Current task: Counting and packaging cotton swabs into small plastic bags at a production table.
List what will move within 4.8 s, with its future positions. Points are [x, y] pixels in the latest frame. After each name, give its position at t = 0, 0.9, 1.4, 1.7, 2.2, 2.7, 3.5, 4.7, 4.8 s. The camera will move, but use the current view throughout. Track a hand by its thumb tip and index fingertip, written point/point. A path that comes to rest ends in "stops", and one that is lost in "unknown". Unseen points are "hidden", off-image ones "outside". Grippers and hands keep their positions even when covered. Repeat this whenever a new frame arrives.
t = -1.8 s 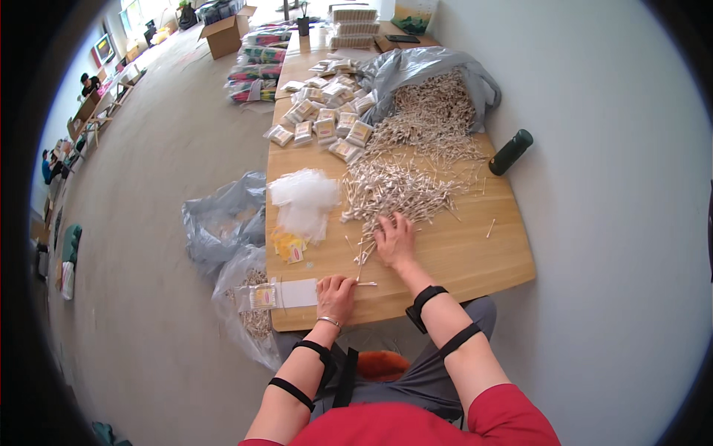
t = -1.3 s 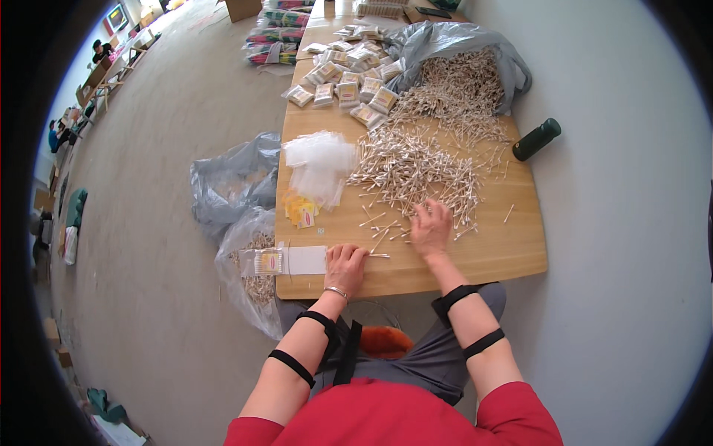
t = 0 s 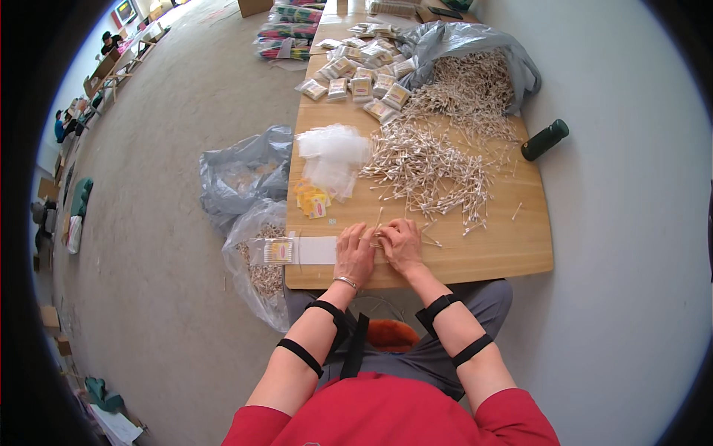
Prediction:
right hand: [380, 240]/[381, 233] [405, 226]/[405, 224] [373, 235]/[371, 232] [409, 256]/[411, 248] [381, 252]/[379, 250] [424, 235]/[424, 230] [408, 233]/[408, 231] [407, 218]/[402, 215] [405, 218]/[399, 215]

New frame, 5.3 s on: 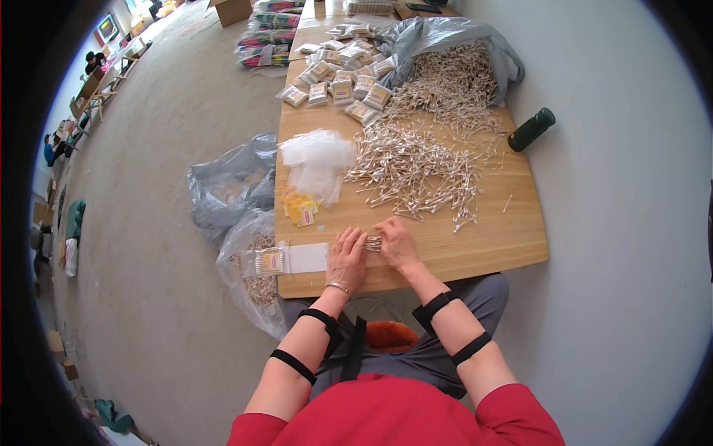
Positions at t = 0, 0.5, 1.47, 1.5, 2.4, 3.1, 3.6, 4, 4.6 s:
bunch of cotton swabs: [373, 243] [373, 244] [373, 242] [374, 242] [376, 243] [373, 244] [375, 245] [365, 243] [352, 252]
left hand: [363, 248]/[365, 235] [367, 251]/[369, 240] [366, 251]/[366, 236] [365, 252]/[366, 237] [365, 251]/[365, 235] [365, 252]/[363, 234] [365, 253]/[363, 235] [365, 252]/[357, 229] [338, 242]/[334, 224]
right hand: [386, 230]/[382, 226] [381, 232]/[379, 223] [381, 232]/[378, 227] [385, 230]/[383, 225] [391, 216]/[391, 214] [388, 223]/[387, 221] [398, 212]/[395, 207] [374, 229]/[373, 227] [354, 271]/[366, 236]

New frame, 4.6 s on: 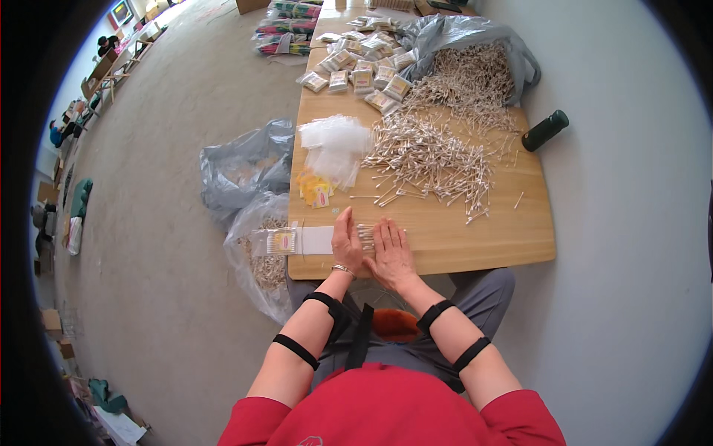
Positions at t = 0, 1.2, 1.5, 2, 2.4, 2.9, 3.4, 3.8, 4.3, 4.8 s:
bunch of cotton swabs: [365, 236] [378, 232] [380, 232] [380, 231] [380, 230] [365, 228] [373, 234] stops
left hand: [353, 226]/[350, 207] [355, 225]/[357, 209] [353, 225]/[354, 208] [374, 247]/[361, 211] [380, 240]/[371, 208] [350, 219]/[352, 204] [341, 215]/[344, 202] [350, 220]/[353, 206] stops
right hand: [366, 256]/[381, 221] [411, 229]/[413, 220] [409, 232]/[408, 220] [425, 220]/[430, 209] [393, 223]/[396, 206] [360, 251]/[376, 212] [388, 227]/[393, 209] [379, 231]/[385, 209] [367, 245]/[375, 217] [380, 231]/[379, 211]

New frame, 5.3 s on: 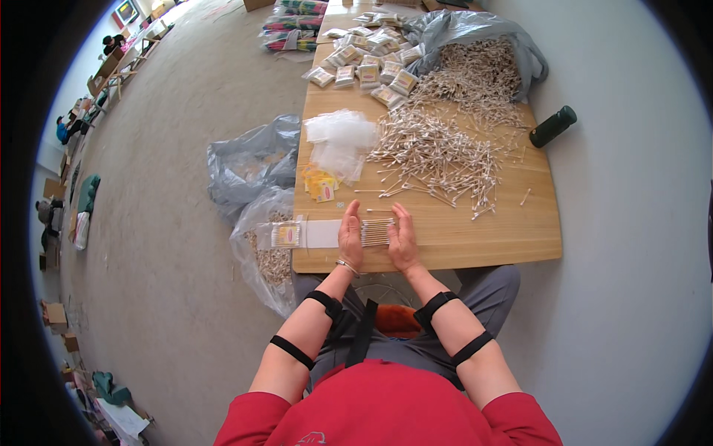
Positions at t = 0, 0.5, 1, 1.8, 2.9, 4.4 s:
right hand: [390, 226]/[391, 208] [369, 251]/[381, 219] [361, 257]/[379, 219] [355, 263]/[377, 218] [369, 256]/[377, 218] unknown

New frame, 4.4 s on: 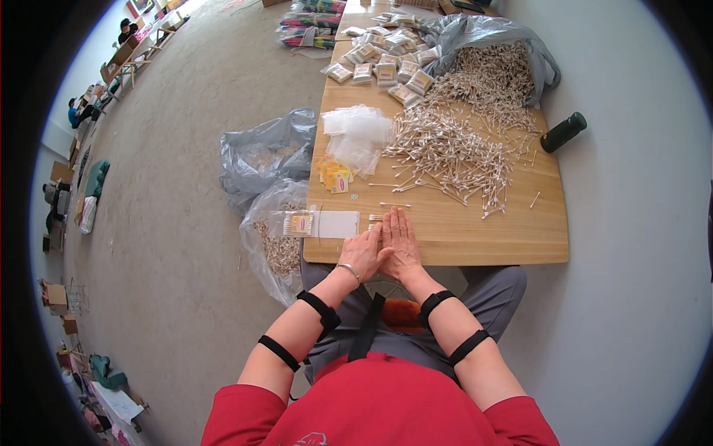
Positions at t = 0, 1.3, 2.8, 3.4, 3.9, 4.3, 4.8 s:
bunch of cotton swabs: [377, 223] [378, 229] [341, 226] [335, 225] [329, 224] [325, 223] [314, 224]
left hand: [391, 250]/[377, 220] [367, 221]/[366, 205] [310, 218]/[303, 199] [298, 213]/[304, 221] [294, 211]/[301, 223] [295, 212]/[299, 223] [290, 212]/[300, 216]

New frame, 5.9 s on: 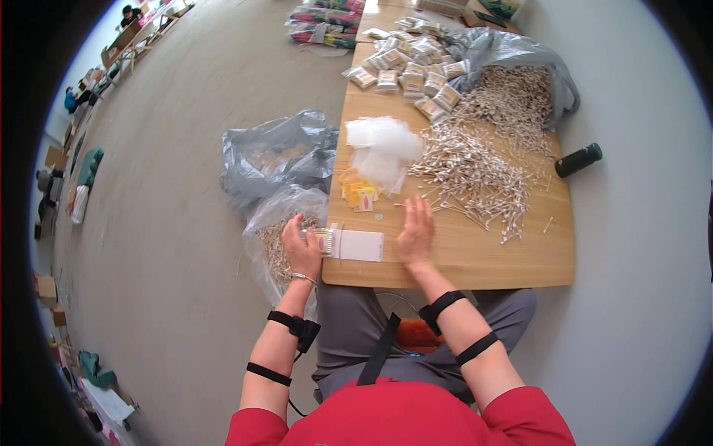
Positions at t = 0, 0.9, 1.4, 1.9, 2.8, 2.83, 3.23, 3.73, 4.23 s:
bunch of cotton swabs: hidden [428, 244] [415, 236] [422, 243] [428, 248] [429, 248] [427, 241] stops
left hand: [312, 231]/[304, 217] [413, 249]/[415, 245] [413, 253]/[417, 247] [412, 246]/[411, 233] [415, 251]/[417, 235] [415, 250]/[417, 234] [416, 251]/[414, 228] stops
right hand: [404, 226]/[402, 202] [442, 238]/[458, 227] [421, 231]/[424, 217] [436, 244]/[437, 238] [452, 229]/[452, 222] [446, 230]/[446, 224] [447, 212]/[448, 203] [439, 234]/[440, 225] [448, 234]/[448, 227]

